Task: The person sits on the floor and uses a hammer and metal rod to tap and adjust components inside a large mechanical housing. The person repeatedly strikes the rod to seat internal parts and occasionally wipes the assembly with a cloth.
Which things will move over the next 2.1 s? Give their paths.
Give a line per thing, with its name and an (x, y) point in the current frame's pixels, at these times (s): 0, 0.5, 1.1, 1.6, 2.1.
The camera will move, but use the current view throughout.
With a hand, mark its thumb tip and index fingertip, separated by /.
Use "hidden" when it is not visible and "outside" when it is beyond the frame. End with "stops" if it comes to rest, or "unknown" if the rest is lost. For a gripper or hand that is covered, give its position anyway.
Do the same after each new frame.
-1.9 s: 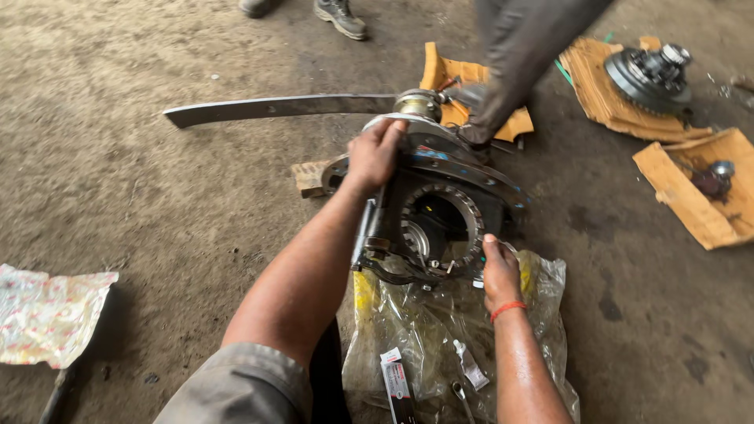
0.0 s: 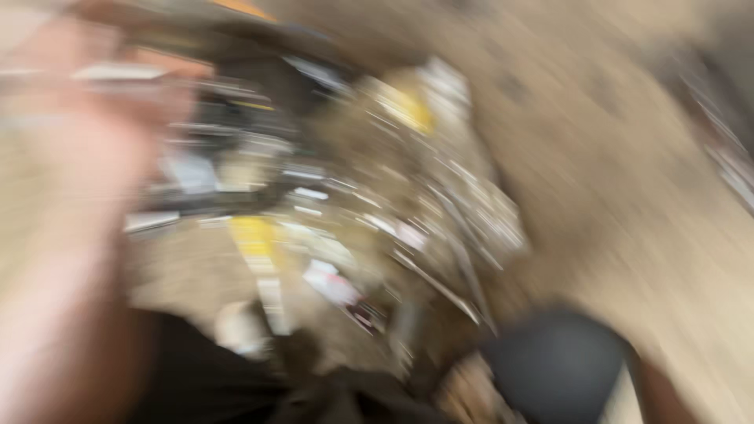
large socket wrench with ring handle: hidden hidden hidden outside (8, 333)
right hand: (560, 278)/(568, 249) (444, 185)/(451, 161) (222, 252)/(230, 252) outside/(16, 197) (132, 291)/(113, 268)

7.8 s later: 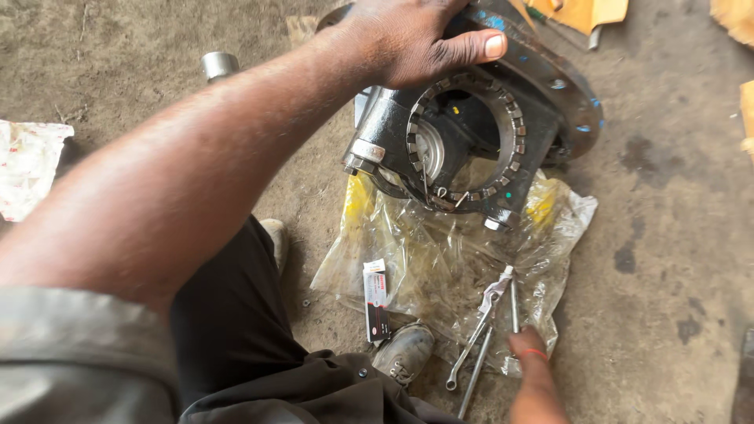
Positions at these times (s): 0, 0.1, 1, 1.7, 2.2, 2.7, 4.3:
large dark differential housing: hidden hidden (443, 103) (440, 103) (446, 99) (441, 100) (408, 77)
steel chisel rod with flared head: (515, 313) (526, 311) (651, 176) (636, 137) (599, 151) (487, 129) hidden
right hand: (504, 334)/(508, 331) (523, 327)/(526, 324) outside outside (741, 44)/outside (483, 48)/(524, 12) (532, 212)/(533, 210)

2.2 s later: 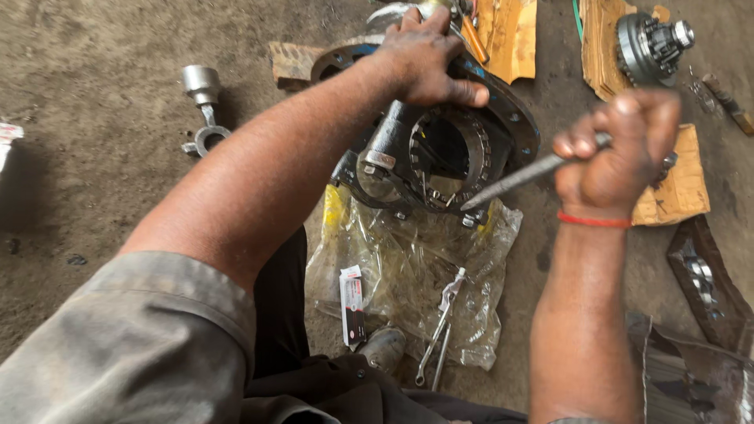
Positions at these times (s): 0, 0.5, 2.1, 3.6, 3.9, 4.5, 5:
large dark differential housing: (434, 124) (428, 125) (401, 104) (422, 130) stops
steel chisel rod with flared head: (548, 165) (475, 147) hidden (506, 126) (474, 111) (501, 95) (566, 144)
left hand: (482, 104)/(454, 48) (435, 89)/(458, 48) (527, 153)/(511, 154) (446, 79)/(447, 54) (447, 47)/(447, 49) (434, 60)/(442, 57) (448, 37)/(439, 27)
right hand: (626, 103)/(634, 113) (475, 90)/(502, 69) (506, 208)/(504, 209) (521, 82)/(500, 90) (497, 48)/(477, 70) (536, 26)/(498, 70) (653, 124)/(585, 130)

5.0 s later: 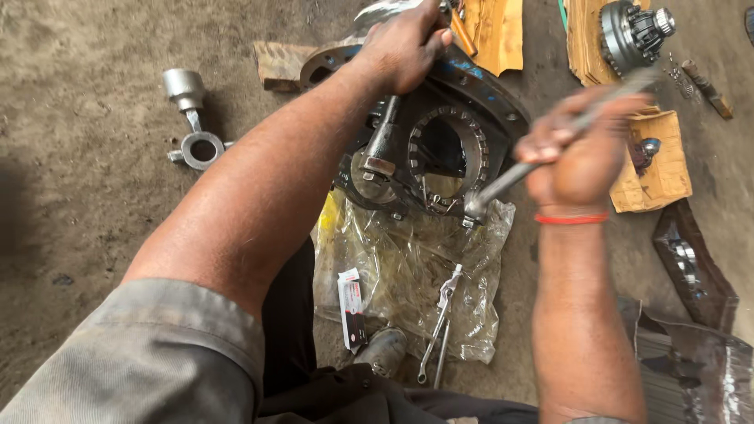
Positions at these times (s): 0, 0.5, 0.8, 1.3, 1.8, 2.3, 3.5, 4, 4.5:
steel chisel rod with flared head: (563, 137) (449, 173) (567, 154) (489, 160) (513, 149) (540, 138) (544, 116) (479, 144) (446, 165)
right hand: (645, 116)/(580, 123) (538, 149)/(490, 156) (674, 149)/(604, 141) (603, 134)/(554, 134) (606, 122)/(555, 123) (620, 115)/(567, 119) (612, 81)/(554, 101) (545, 79)/(507, 99) (484, 102)/(460, 127)

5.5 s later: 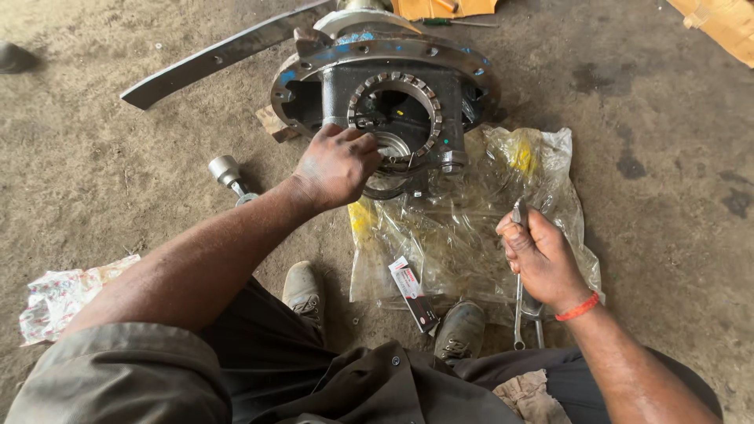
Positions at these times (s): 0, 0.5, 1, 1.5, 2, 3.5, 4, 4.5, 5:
large dark differential housing: (389, 100) (390, 97) (385, 100) (373, 99) (369, 96) (376, 96) (371, 94) (370, 89) (379, 95)
steel chisel rod with flared head: (522, 250) (506, 255) (489, 178) (424, 49) (413, 68) (431, 36) (423, 90) (438, 69) (496, 216)
left hand: (369, 165)/(371, 158) (365, 166)/(371, 163) (373, 176)/(372, 155) (389, 168)/(388, 149) (397, 158)/(401, 139) (399, 153)/(404, 138) (401, 156)/(404, 136) (400, 168)/(401, 136) (390, 168)/(387, 142)
right hand: (507, 228)/(503, 236) (478, 234)/(481, 242) (498, 120)/(472, 144) outside/(394, 7) (374, 3)/(382, 16) outside (385, 3)/(399, 8) (404, 8)/(413, 17) (502, 153)/(493, 166)

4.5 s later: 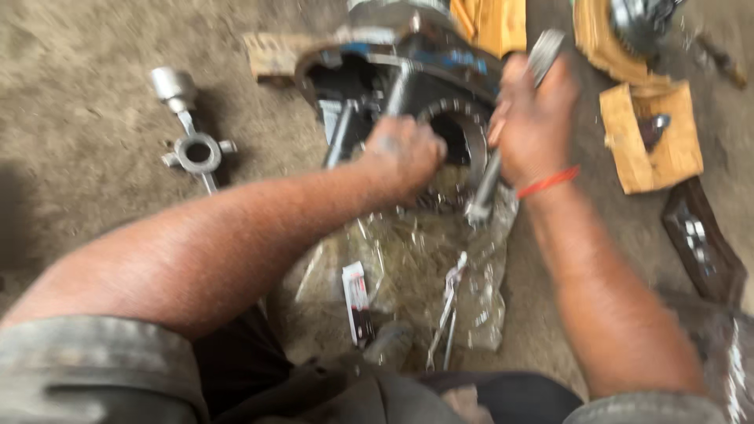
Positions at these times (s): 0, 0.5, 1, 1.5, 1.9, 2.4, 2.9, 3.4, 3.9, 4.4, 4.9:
large dark differential housing: (415, 100) (420, 109) (429, 121) (431, 119) (432, 119) (427, 125) (431, 120) stops
steel chisel rod with flared head: (510, 132) (480, 273) (376, 289) (396, 256) (391, 247) (421, 234) (383, 241) (388, 237) (389, 221) (414, 253) (440, 228)
left hand: (412, 194)/(423, 161) (399, 188)/(405, 160) (387, 186)/(380, 165) (385, 190)/(379, 170) (386, 190)/(380, 169) (387, 197)/(382, 177) (386, 194)/(380, 175) (386, 197)/(381, 176) (384, 194)/(380, 177) (386, 190)/(380, 170) (399, 185)/(409, 155)
right hand: (511, 56)/(514, 69) (508, 221)/(493, 226) (381, 285)/(367, 295) (398, 246)/(385, 250) (396, 234)/(379, 246) (413, 220)/(408, 221) (384, 238)/(369, 249) (373, 224)/(380, 243) (369, 195)/(369, 197) (405, 225)/(407, 227) (428, 215)/(436, 204)

